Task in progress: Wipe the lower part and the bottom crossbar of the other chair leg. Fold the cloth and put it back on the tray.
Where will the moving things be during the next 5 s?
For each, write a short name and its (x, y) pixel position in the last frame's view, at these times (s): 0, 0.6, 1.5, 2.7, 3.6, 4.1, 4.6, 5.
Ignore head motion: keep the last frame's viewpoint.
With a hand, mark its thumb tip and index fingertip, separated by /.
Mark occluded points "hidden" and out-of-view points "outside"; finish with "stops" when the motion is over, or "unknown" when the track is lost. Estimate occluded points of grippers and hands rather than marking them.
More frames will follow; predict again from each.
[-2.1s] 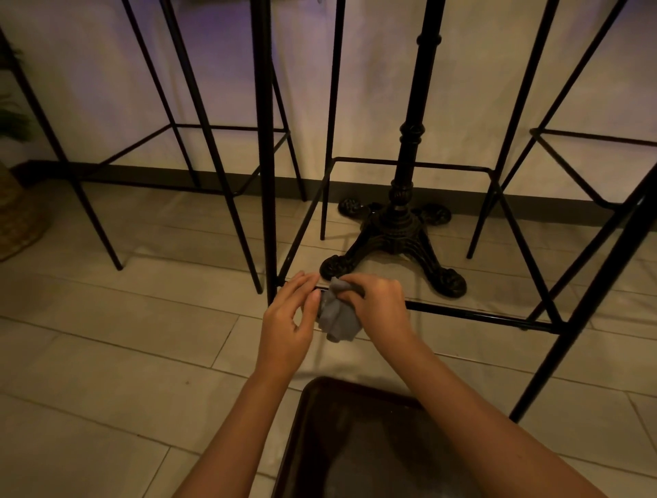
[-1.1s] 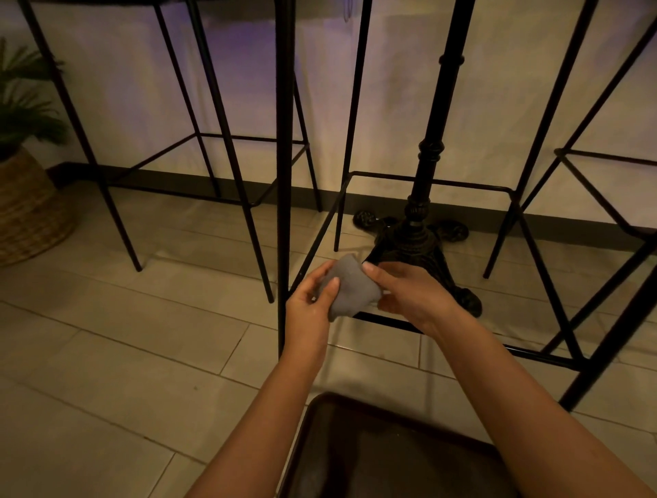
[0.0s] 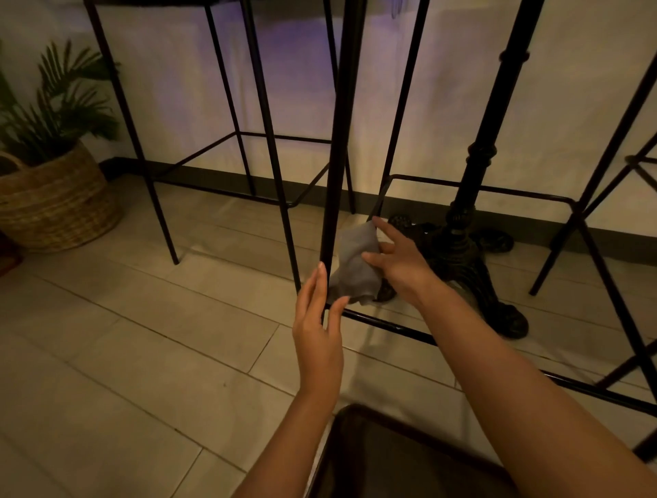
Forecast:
gray cloth: (357, 265) (348, 281) (346, 288) (394, 325) (454, 351) (503, 414) (530, 445) (552, 423)
left hand: (345, 296)/(323, 260) (345, 300)/(321, 266) (343, 301)/(326, 268) (345, 306)/(327, 274) (370, 315)/(351, 274) (447, 320)/(455, 321) (510, 370)/(516, 374) (544, 346)/(540, 311)
right hand: (361, 255)/(372, 217) (342, 260)/(338, 250) (355, 278)/(341, 266) (403, 322)/(383, 316) (465, 344)/(434, 329) (496, 419)/(457, 355) (555, 433)/(531, 333) (588, 409)/(542, 380)

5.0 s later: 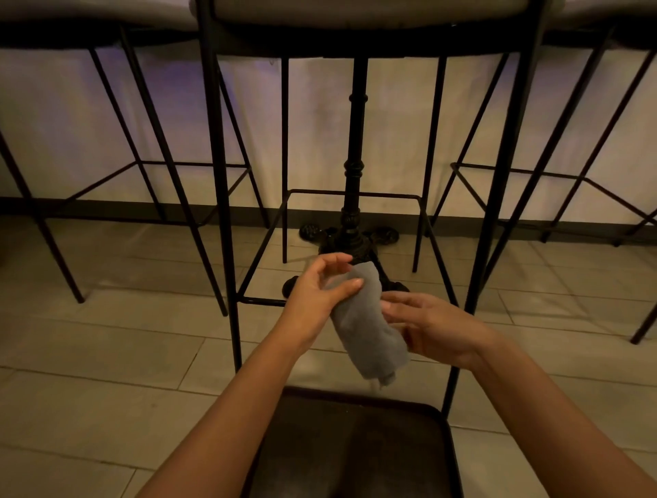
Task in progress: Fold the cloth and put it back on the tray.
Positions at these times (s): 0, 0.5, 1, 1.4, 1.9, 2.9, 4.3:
gray cloth: (366, 323) (359, 309) (372, 322) (373, 323) (374, 327) (356, 325) (344, 448)
left hand: (360, 281)/(356, 261) (356, 273)/(356, 272) (343, 263)/(340, 255) (319, 267)/(325, 270) (329, 279)/(324, 278) (339, 287)/(348, 280) (328, 439)/(335, 446)
right hand: (377, 307)/(360, 300) (378, 297)/(380, 289) (394, 298)/(382, 282) (420, 324)/(408, 307) (418, 296)/(416, 295) (381, 299)/(368, 298) (353, 429)/(347, 420)

